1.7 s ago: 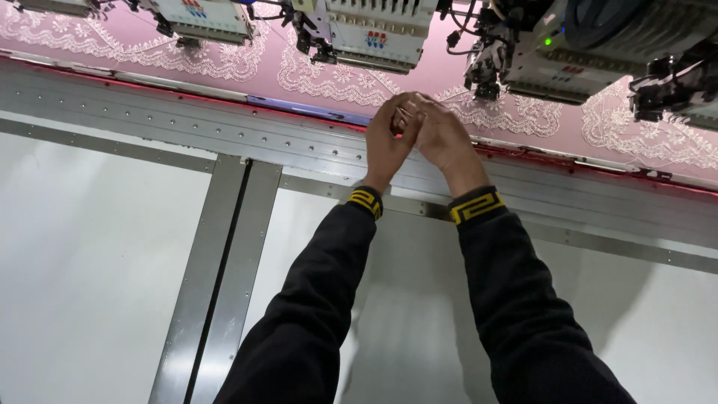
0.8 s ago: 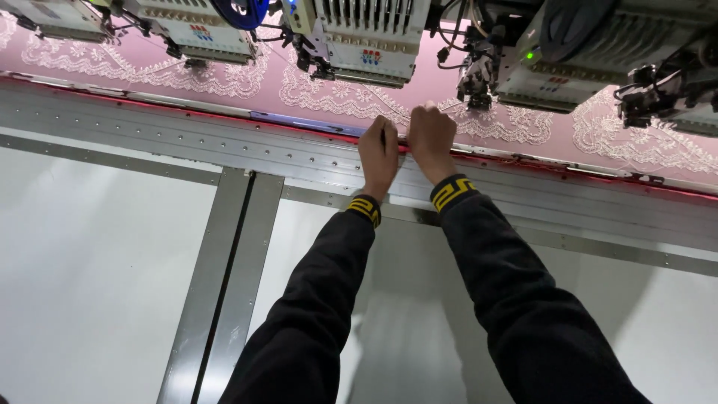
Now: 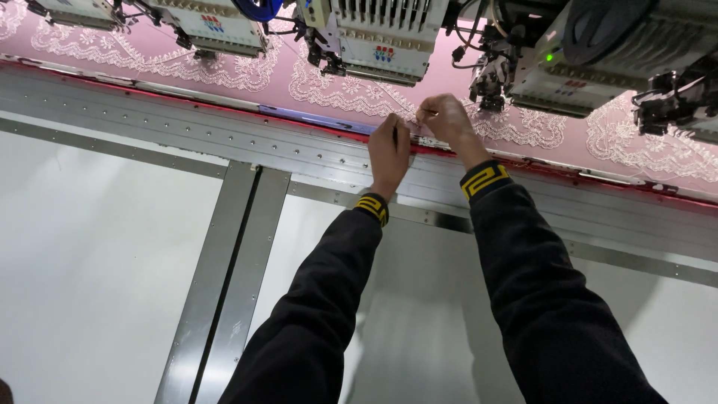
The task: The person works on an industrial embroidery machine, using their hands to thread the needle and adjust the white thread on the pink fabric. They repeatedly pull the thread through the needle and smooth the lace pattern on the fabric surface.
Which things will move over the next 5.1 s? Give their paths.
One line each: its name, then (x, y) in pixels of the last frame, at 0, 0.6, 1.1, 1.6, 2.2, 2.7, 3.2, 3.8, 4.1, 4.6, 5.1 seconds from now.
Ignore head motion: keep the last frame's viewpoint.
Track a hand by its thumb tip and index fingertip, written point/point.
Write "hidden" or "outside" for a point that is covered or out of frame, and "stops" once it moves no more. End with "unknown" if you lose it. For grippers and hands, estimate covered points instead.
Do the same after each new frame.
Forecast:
thin white thread: (411, 117) (416, 111) (411, 113) (411, 115) (410, 131) (402, 141) (398, 177) (404, 186) (406, 186) (405, 183) (408, 202)
left hand: (403, 123)/(403, 134) (404, 121)/(405, 133) (408, 122)/(408, 134) (410, 122)/(409, 134) (403, 119)/(408, 129) (393, 129)/(402, 134) (392, 154)/(399, 172) (393, 163)/(403, 156) (403, 174)/(409, 155) (396, 179)/(397, 163) (398, 203)/(404, 193)
right hand: (419, 120)/(417, 119) (432, 107)/(426, 101) (425, 119)/(428, 112) (428, 101)/(421, 102) (415, 137)/(414, 139) (403, 145)/(401, 141) (407, 183)/(407, 141) (397, 192)/(402, 176) (400, 193)/(402, 185) (404, 188)/(403, 190) (415, 207)/(410, 202)

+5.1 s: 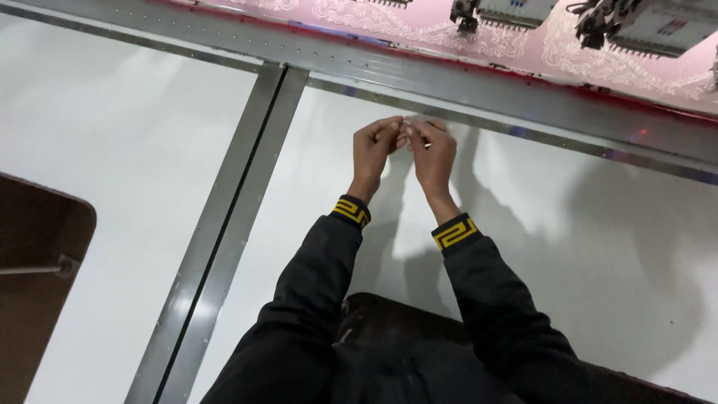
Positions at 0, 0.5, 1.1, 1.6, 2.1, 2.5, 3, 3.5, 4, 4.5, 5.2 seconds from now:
thin white thread: (405, 123) (405, 150) (389, 174) (371, 195) (337, 316) outside outside outside outside (265, 382) (244, 297)
left hand: (396, 123)/(402, 118) (396, 165)/(398, 154) (367, 201)/(367, 191) (344, 236)/(347, 229) outside outside outside outside outside outside (122, 337)/(127, 335)
right hand: (410, 127)/(406, 123) (406, 151)/(405, 156) (371, 190)/(371, 196) (344, 224)/(341, 242) outside outside outside outside outside outside (167, 334)/(182, 304)

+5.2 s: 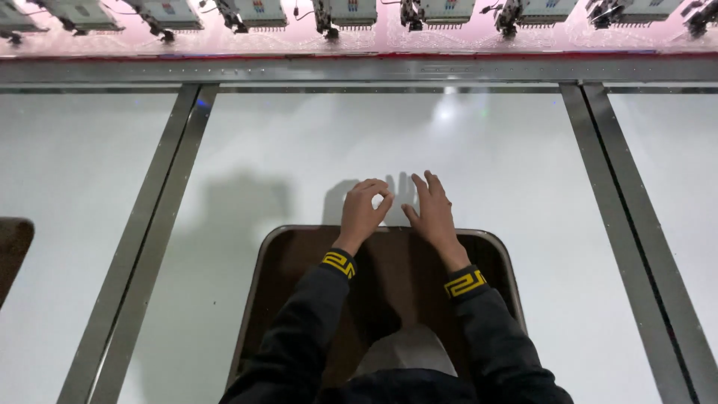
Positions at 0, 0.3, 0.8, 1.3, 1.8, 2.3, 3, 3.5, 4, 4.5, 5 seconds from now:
thin white thread: (396, 236) (379, 212) (379, 212) hidden hidden hidden hidden hidden hidden hidden hidden
left hand: (391, 193)/(389, 198) (381, 165)/(373, 175) (400, 103)/(402, 98) (432, 26)/(436, 22) (446, 8)/(448, 1) (448, 5)/(450, 2) (445, 14)/(447, 16) (437, 19)/(444, 13) (434, 27)/(433, 23) (435, 30)/(435, 30) (437, 17)/(434, 34)
right hand: (404, 206)/(414, 177) (394, 179)/(403, 153) (411, 113)/(419, 96) (444, 35)/(445, 28) (449, 4)/(450, 5) (441, 12)/(440, 18) (457, 1)/outside (456, 6)/(454, 2) (443, 29)/(451, 22) (441, 24)/(440, 25) (440, 28)/(440, 30)

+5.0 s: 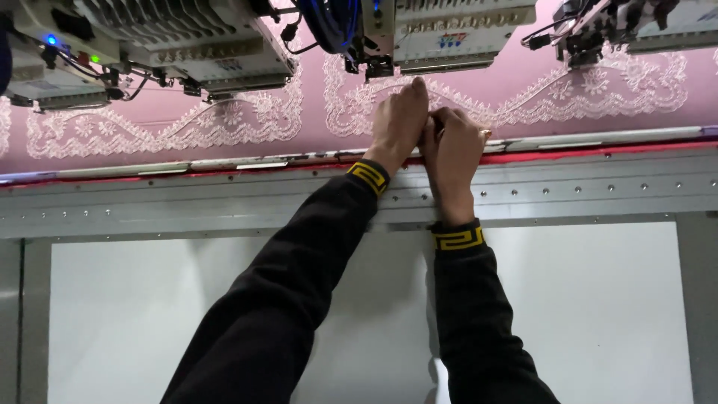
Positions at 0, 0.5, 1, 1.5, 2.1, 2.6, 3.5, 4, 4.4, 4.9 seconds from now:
thin white thread: (427, 101) (422, 116) (424, 120) (422, 115) (404, 128) (386, 101) (326, 74) (299, 50) (235, 49) (192, 28)
left hand: (421, 87)/(417, 108) (414, 123)/(414, 116) (415, 116)/(412, 109) (413, 121)/(414, 114) (390, 122)/(386, 137) (369, 90)/(383, 96) (297, 87)/(309, 92) (272, 69)/(282, 73) (205, 49)/(220, 51) (179, 57)/(183, 59)
right hand: (428, 119)/(429, 117) (426, 134)/(425, 127) (425, 135)/(425, 127) (424, 135)/(422, 113) (412, 130)/(405, 113) (383, 101)/(387, 107) (335, 59)/(333, 56) (310, 23)/(311, 22) (245, 33)/(248, 36) (197, 7)/outside

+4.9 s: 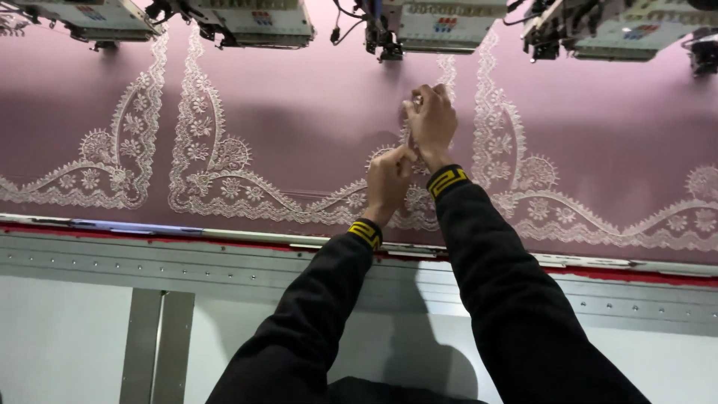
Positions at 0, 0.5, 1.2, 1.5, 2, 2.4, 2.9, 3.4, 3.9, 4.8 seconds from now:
thin white thread: (413, 129) (406, 114) (402, 113) (404, 116) (404, 133) (405, 135) (409, 119) (406, 115) (407, 112) (412, 111)
left hand: (407, 159)/(414, 162) (391, 133)/(400, 133) (389, 134)/(398, 138) (388, 133)/(398, 139) (391, 139)/(400, 140) (395, 140)/(405, 134) (398, 139)/(407, 127) stops
right hand: (409, 104)/(414, 96) (421, 84)/(419, 89) (410, 85)/(414, 88) (422, 83)/(418, 90) (412, 127)/(410, 132) (405, 148)/(403, 148) (408, 121)/(409, 115) (409, 95)/(415, 90) (410, 97)/(414, 97) (425, 88)/(422, 93)

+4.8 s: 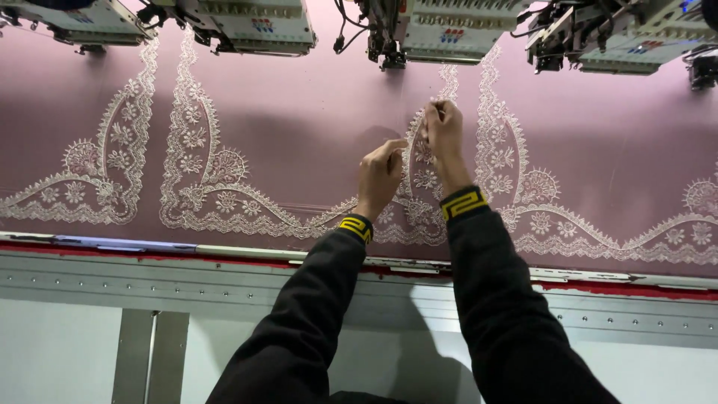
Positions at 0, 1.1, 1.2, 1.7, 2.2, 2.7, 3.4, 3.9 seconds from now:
thin white thread: (416, 128) (410, 136) (411, 135) (418, 174) (427, 177) (416, 177) (417, 175) (413, 169)
left hand: (399, 154)/(408, 146) (399, 156)/(410, 151) (399, 156)/(410, 150) (406, 166)/(413, 166) (416, 181)/(427, 177) (410, 193)/(417, 183) (408, 193)/(415, 183) (404, 189)/(410, 179)
right hand: (429, 104)/(426, 109) (419, 110)/(415, 119) (421, 113)/(416, 121) (432, 187)/(427, 187) (431, 180)/(430, 174) (419, 176)/(419, 175) (425, 168)/(428, 165) (421, 152)/(422, 168)

